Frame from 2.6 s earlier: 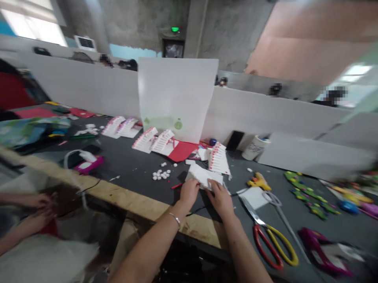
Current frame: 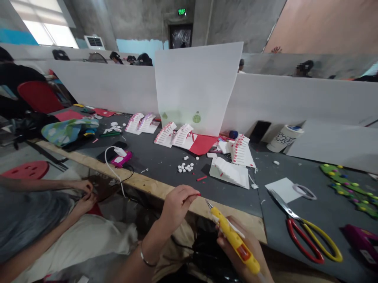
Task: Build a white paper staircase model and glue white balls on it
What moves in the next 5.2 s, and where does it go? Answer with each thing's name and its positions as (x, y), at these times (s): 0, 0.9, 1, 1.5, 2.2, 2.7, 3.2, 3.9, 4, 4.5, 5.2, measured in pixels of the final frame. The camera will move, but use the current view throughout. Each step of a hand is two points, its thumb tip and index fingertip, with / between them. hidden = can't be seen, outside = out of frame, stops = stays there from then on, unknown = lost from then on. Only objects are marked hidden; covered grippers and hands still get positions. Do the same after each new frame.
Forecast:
yellow hot glue gun: (233, 237) (222, 229) (226, 235) (231, 238) (232, 240) (235, 239) (245, 242) (249, 244) (249, 244) (249, 244) (281, 192)
small red stick: (197, 194) (198, 196) (200, 197) (202, 195) (202, 198) (203, 195) (216, 188) (220, 192) (220, 192) (220, 192) (218, 179)
left hand: (195, 195)/(200, 196) (197, 199)/(202, 198) (198, 198)/(203, 197) (201, 197)/(205, 196) (201, 198)/(206, 199) (201, 196)/(205, 197) (219, 191)/(214, 192) (222, 193)/(218, 197) (222, 193)/(219, 197) (222, 194)/(219, 199) (220, 181)/(221, 180)
right hand: (216, 237)/(217, 238) (212, 235)/(213, 231) (213, 236)/(215, 234) (214, 234)/(216, 234) (214, 236)/(215, 235) (217, 234)/(219, 236) (223, 235)/(226, 235) (226, 235)/(229, 235) (227, 235)/(229, 233) (226, 235)/(228, 233) (274, 194)/(282, 197)

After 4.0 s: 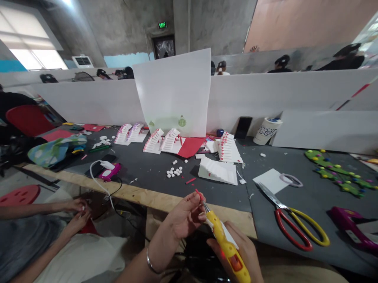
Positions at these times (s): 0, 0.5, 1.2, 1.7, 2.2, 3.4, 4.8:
yellow hot glue gun: (226, 244) (227, 245) (265, 185) (266, 181) (268, 183) stops
small red stick: (200, 194) (200, 194) (207, 180) (211, 177) (213, 175) hidden hidden
left hand: (200, 195)/(200, 200) (201, 196)/(201, 201) (208, 182)/(209, 182) (211, 179)/(212, 180) stops
right hand: (210, 238)/(212, 235) (209, 238)/(211, 236) (260, 189)/(269, 191) (266, 181)/(268, 181) (223, 175)/(220, 168) (221, 177)/(216, 172) (221, 178)/(215, 174)

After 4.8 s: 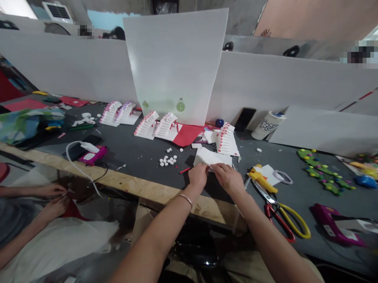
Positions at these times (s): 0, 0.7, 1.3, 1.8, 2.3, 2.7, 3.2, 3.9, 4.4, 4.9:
white paper staircase model: (213, 160) (213, 160) (214, 164) (214, 164) (214, 164) (214, 164) (215, 163) (215, 163) (201, 164) (201, 164)
left hand: (206, 168)/(207, 170) (202, 171)/(202, 172) (204, 183)/(203, 179) (203, 181)/(204, 180) (201, 179)/(200, 181) (200, 176)/(201, 175) (194, 171)/(198, 165) (203, 179)/(205, 179) (196, 176)/(198, 178) (191, 173)/(190, 172)
right hand: (216, 171)/(210, 167) (219, 171)/(213, 167) (219, 181)/(217, 180) (221, 178)/(222, 179) (208, 195)/(204, 202) (222, 202)/(219, 205) (214, 176)/(215, 176) (226, 176)/(223, 174) (214, 177)/(210, 169) (208, 177)/(206, 171)

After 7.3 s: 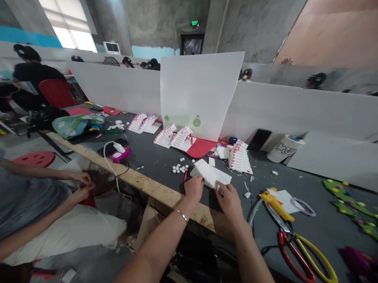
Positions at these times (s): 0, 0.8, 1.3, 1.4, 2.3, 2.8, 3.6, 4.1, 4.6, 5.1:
small red stick: (185, 177) hidden hidden hidden (196, 175) hidden hidden hidden hidden hidden
left hand: (201, 181)/(204, 183) (194, 180)/(196, 183) (193, 180)/(195, 182) (194, 179)/(195, 183) (195, 177)/(196, 176) (198, 177)/(199, 178) (198, 178)/(200, 177) stops
right hand: (217, 189)/(216, 182) (220, 191)/(219, 184) (219, 191)/(217, 184) (219, 191)/(218, 184) (219, 192)/(218, 185) (220, 192)/(219, 185) (208, 184)/(202, 173) stops

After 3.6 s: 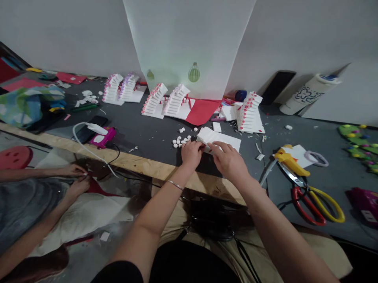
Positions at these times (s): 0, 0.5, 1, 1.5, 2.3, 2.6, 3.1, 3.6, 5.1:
white paper staircase model: (217, 141) (217, 141) (217, 141) (217, 141) (218, 141) (218, 141) (218, 144) (216, 144) (209, 149)
left hand: (201, 149)/(203, 148) (202, 149)/(203, 148) (204, 149)/(205, 149) (204, 149)/(206, 149) (204, 149)/(205, 150) (203, 149)/(205, 150) (203, 150)/(204, 149) (194, 152)/(199, 148) (191, 165)/(190, 158)
right hand: (215, 155)/(207, 144) (215, 156)/(207, 145) (215, 154)/(208, 144) (215, 153)/(208, 144) (217, 153)/(213, 143) (221, 156)/(217, 145) (234, 164)/(234, 151) (255, 193)/(254, 183) (219, 138)/(218, 132)

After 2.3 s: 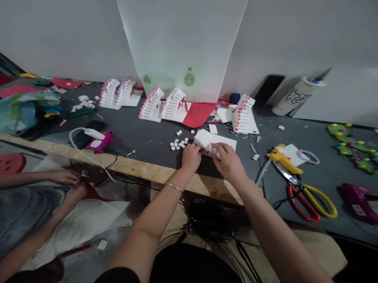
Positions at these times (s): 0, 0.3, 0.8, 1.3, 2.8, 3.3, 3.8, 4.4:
white paper staircase model: (214, 143) (214, 143) (214, 146) (213, 146) (206, 151) (216, 152) (236, 141) (222, 142)
left hand: (201, 151)/(202, 152) (201, 152)/(202, 152) (201, 152)/(201, 151) (192, 154)/(196, 151) (190, 168)/(188, 161) (188, 153)/(190, 144) (208, 140)/(209, 147) (212, 160)/(209, 154)
right hand: (214, 155)/(210, 145) (218, 157)/(214, 147) (231, 165)/(230, 152) (252, 193)/(251, 183) (215, 140)/(214, 135) (227, 144)/(229, 147) (249, 154)/(245, 156) (237, 171)/(239, 168)

